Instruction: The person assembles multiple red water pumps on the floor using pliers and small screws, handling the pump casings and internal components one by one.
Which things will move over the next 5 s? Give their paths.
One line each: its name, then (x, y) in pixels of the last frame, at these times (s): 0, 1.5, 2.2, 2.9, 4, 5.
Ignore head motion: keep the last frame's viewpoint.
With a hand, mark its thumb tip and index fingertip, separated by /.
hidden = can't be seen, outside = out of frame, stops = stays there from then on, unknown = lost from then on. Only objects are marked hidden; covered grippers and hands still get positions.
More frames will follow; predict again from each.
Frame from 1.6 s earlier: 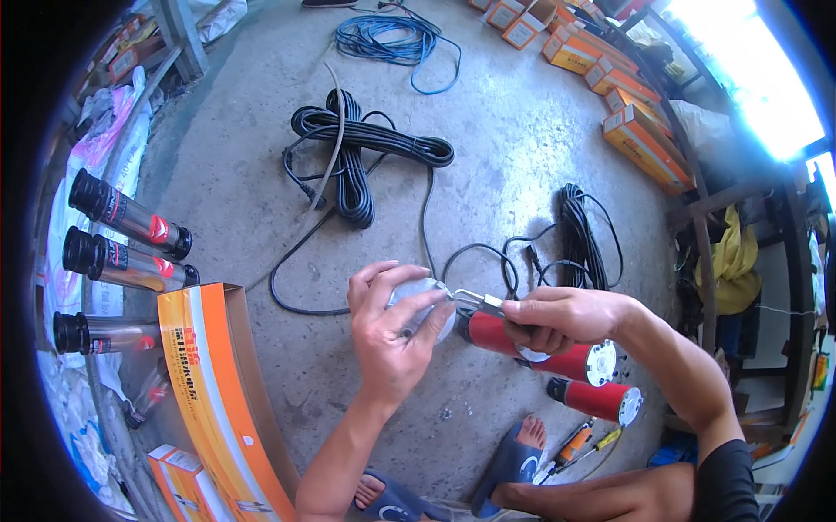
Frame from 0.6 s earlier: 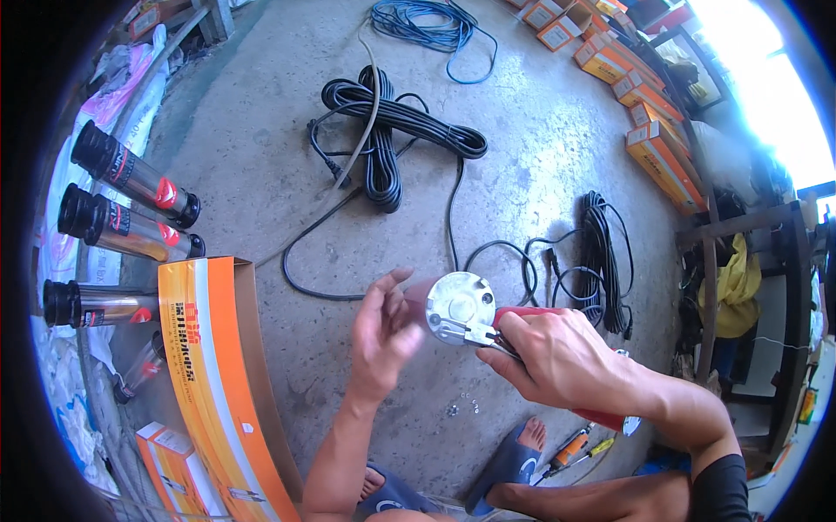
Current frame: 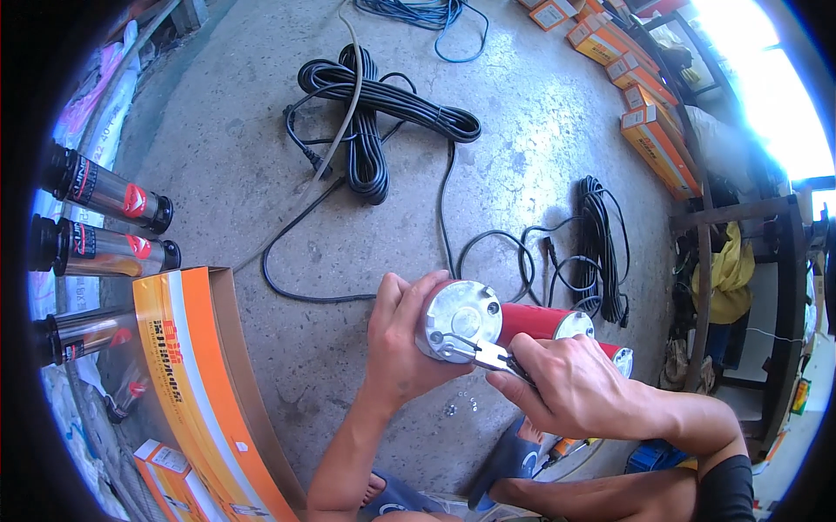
metal bent-nose pliers: (495, 356) (479, 368) (481, 361) (485, 360) (486, 347) (480, 361)
left hand: (473, 353)/(445, 274) (473, 333)/(423, 284) (476, 342)/(426, 279) (475, 353)/(436, 277) (462, 361)/(448, 277) (466, 359)/(448, 279)
right hand: (496, 383)/(531, 374) (474, 390)/(511, 375) (486, 382)/(525, 365) (486, 382)/(519, 371) (490, 372)/(529, 357) (474, 385)/(514, 373)

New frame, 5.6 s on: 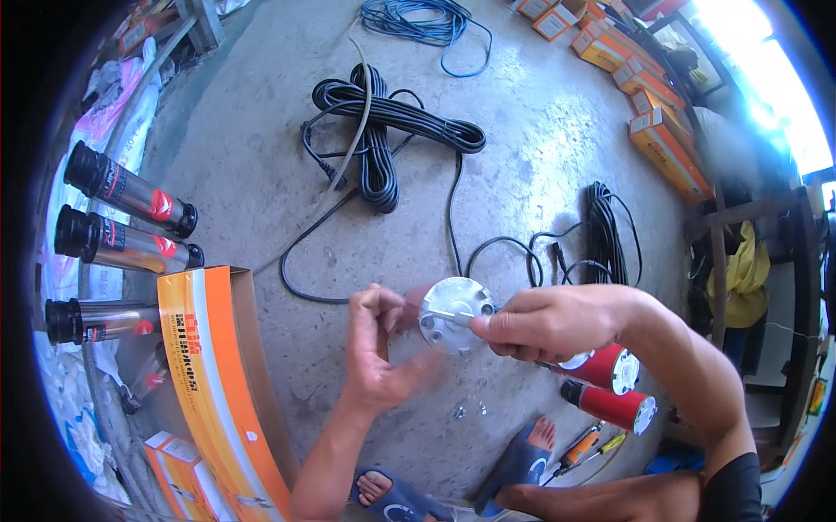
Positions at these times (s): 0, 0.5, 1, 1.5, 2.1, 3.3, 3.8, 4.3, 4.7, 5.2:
metal bent-nose pliers: (472, 321) (496, 332) (613, 368) (597, 370) (588, 372) (601, 375) (568, 363) (565, 367) (572, 359) (572, 359)
red water pump with silver end cap: (544, 326) (544, 326) (544, 326) (544, 342) (545, 341) (557, 337) (557, 337) (557, 339) (557, 338) (552, 342)
left hand: (453, 354)/(410, 306) (433, 308)/(415, 303) (509, 404)/(504, 390) (563, 374)/(563, 298) (561, 371)/(563, 304) (520, 366)/(526, 364) (552, 378)/(538, 299) (550, 373)/(556, 303) (551, 370)/(556, 302) (556, 368)/(547, 302)
right hand: (470, 321)/(514, 361) (510, 335)/(532, 385) (615, 391)/(623, 370) (602, 395)/(615, 385) (603, 397)/(611, 391) (603, 400)/(617, 392) (580, 388)/(594, 378) (577, 392)/(590, 385) (584, 382)/(597, 374) (590, 384)/(605, 364)

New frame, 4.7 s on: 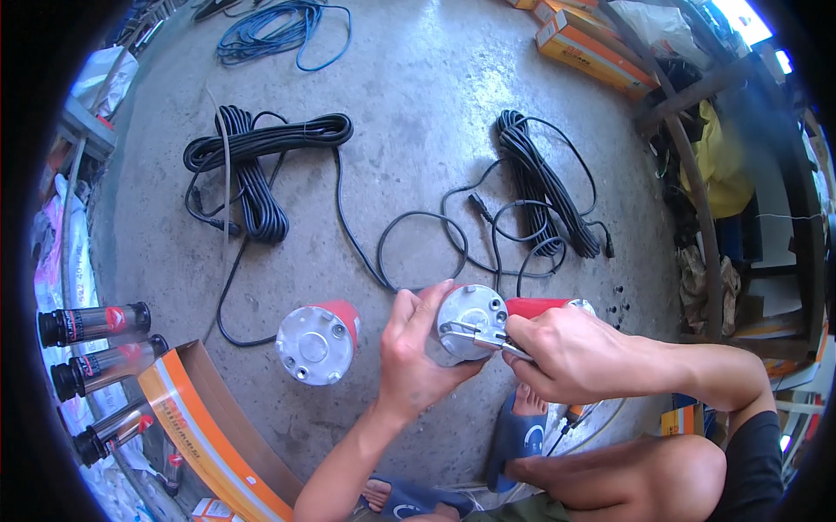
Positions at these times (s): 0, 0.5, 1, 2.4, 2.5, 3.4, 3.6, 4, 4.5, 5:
metal bent-nose pliers: (492, 339) (495, 338) (505, 326) (507, 323) (511, 316) (519, 313) (519, 314) (517, 318) (514, 319) (519, 309)
left hand: (479, 353)/(451, 281) (492, 346)/(446, 282) (489, 343)/(470, 280) (483, 352)/(484, 281) (482, 352)/(488, 283) (485, 352)/(475, 277) (496, 348)/(471, 279) (497, 346)/(474, 282) (495, 349)/(478, 284) (484, 356)/(486, 286)
right hand: (514, 364)/(531, 349) (528, 361)/(538, 335) (536, 352)/(547, 322) (530, 347)/(549, 330) (531, 341)/(550, 330) (524, 344)/(554, 307) (521, 343)/(551, 307) (522, 341)/(552, 313) (518, 338)/(542, 309) (520, 335)/(551, 314)

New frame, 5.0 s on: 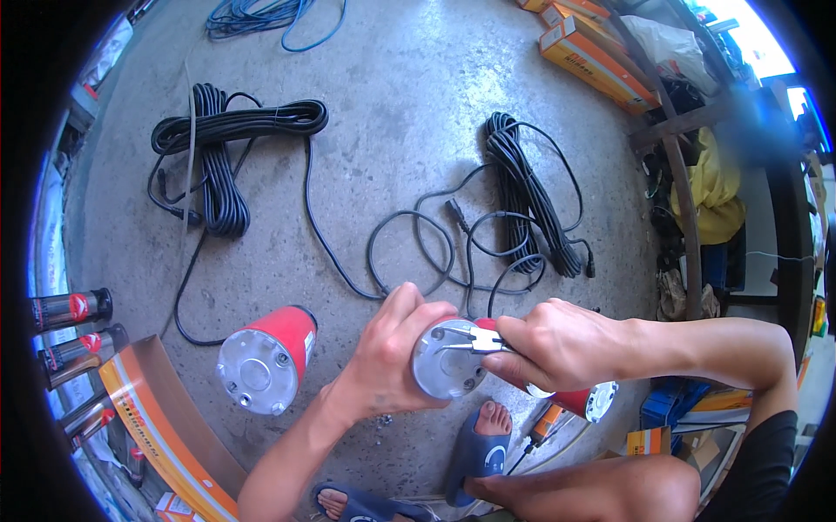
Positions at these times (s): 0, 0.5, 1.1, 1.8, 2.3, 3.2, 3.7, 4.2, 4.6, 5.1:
metal bent-nose pliers: (489, 341) (497, 341) (488, 347) (495, 335) (496, 340) (498, 331) (495, 333) (500, 324) (502, 330) (508, 330)
left hand: (447, 384)/(454, 312) (442, 388)/(455, 311) (447, 384)/(456, 314) (442, 390)/(454, 310) (444, 389)/(456, 310) (443, 391)/(458, 315) (444, 393)/(462, 318) (437, 388)/(453, 307) (471, 373)/(422, 316) (459, 383)/(434, 313)
right hand: (488, 371)/(524, 348) (500, 368)/(535, 338) (491, 371)/(525, 344) (504, 362)/(544, 330) (502, 366)/(530, 337) (512, 356)/(545, 321) (502, 357)/(538, 323) (507, 352)/(542, 321) (507, 355)/(550, 324) (513, 355)/(553, 322)

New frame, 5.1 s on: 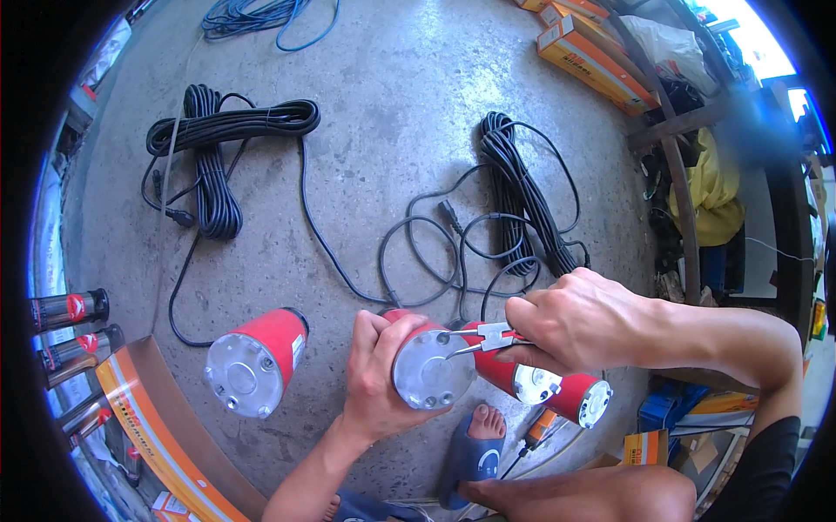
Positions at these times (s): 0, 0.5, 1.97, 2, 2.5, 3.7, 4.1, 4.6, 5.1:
metal bent-nose pliers: (498, 335) (500, 342) (504, 345) (506, 345) (505, 345) (509, 342) (505, 353) stops
left hand: (449, 388)/(422, 317) (445, 392)/(425, 319) (426, 407)/(438, 326) (427, 407)/(438, 325) (422, 405)/(442, 325) (450, 375)/(401, 317) (438, 380)/(410, 311) (425, 392)/(428, 312) (423, 389)/(428, 311)
right hand: (502, 361)/(544, 328) (505, 368)/(545, 334) (510, 369)/(542, 335) (510, 369)/(543, 335) (513, 365)/(546, 329) (521, 365)/(555, 327) (512, 376)/(548, 338) (517, 375)/(544, 341) (519, 373)/(550, 336)

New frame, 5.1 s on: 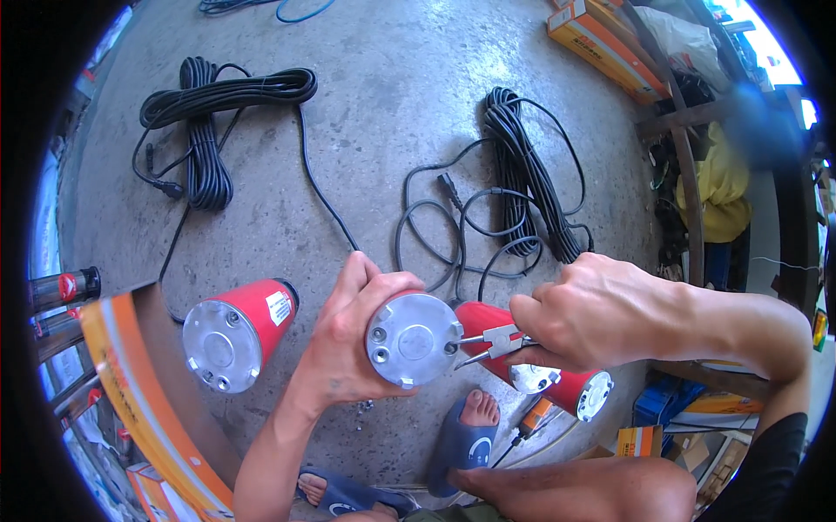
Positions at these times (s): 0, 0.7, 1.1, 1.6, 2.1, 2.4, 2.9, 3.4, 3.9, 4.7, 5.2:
metal bent-nose pliers: (504, 341) (501, 342) (512, 343) (510, 355) (504, 363) (505, 360) (506, 364) (503, 368) (502, 364) (512, 355) (482, 391)
red water pump with silver end cap: (411, 338) (412, 336) (413, 336) (412, 337) (417, 330) (417, 327) (417, 330) (418, 329) (419, 330) (429, 319) (392, 338)
left hand: (414, 371)/(421, 286) (412, 372)/(424, 286) (413, 371)/(425, 286) (417, 371)/(424, 287) (419, 367)/(423, 286) (419, 364)/(423, 284) (420, 365)/(421, 284) (422, 364)/(422, 284) (425, 361)/(420, 284) (430, 350)/(422, 277) (434, 361)/(376, 297)
right hand: (518, 359)/(554, 320) (512, 369)/(540, 335) (522, 365)/(556, 327) (515, 385)/(558, 351) (500, 404)/(538, 391) (501, 389)/(541, 369) (497, 391)/(535, 363) (495, 397)/(537, 382) (504, 407)/(543, 396) (517, 404)/(538, 389) (509, 422)/(519, 383)

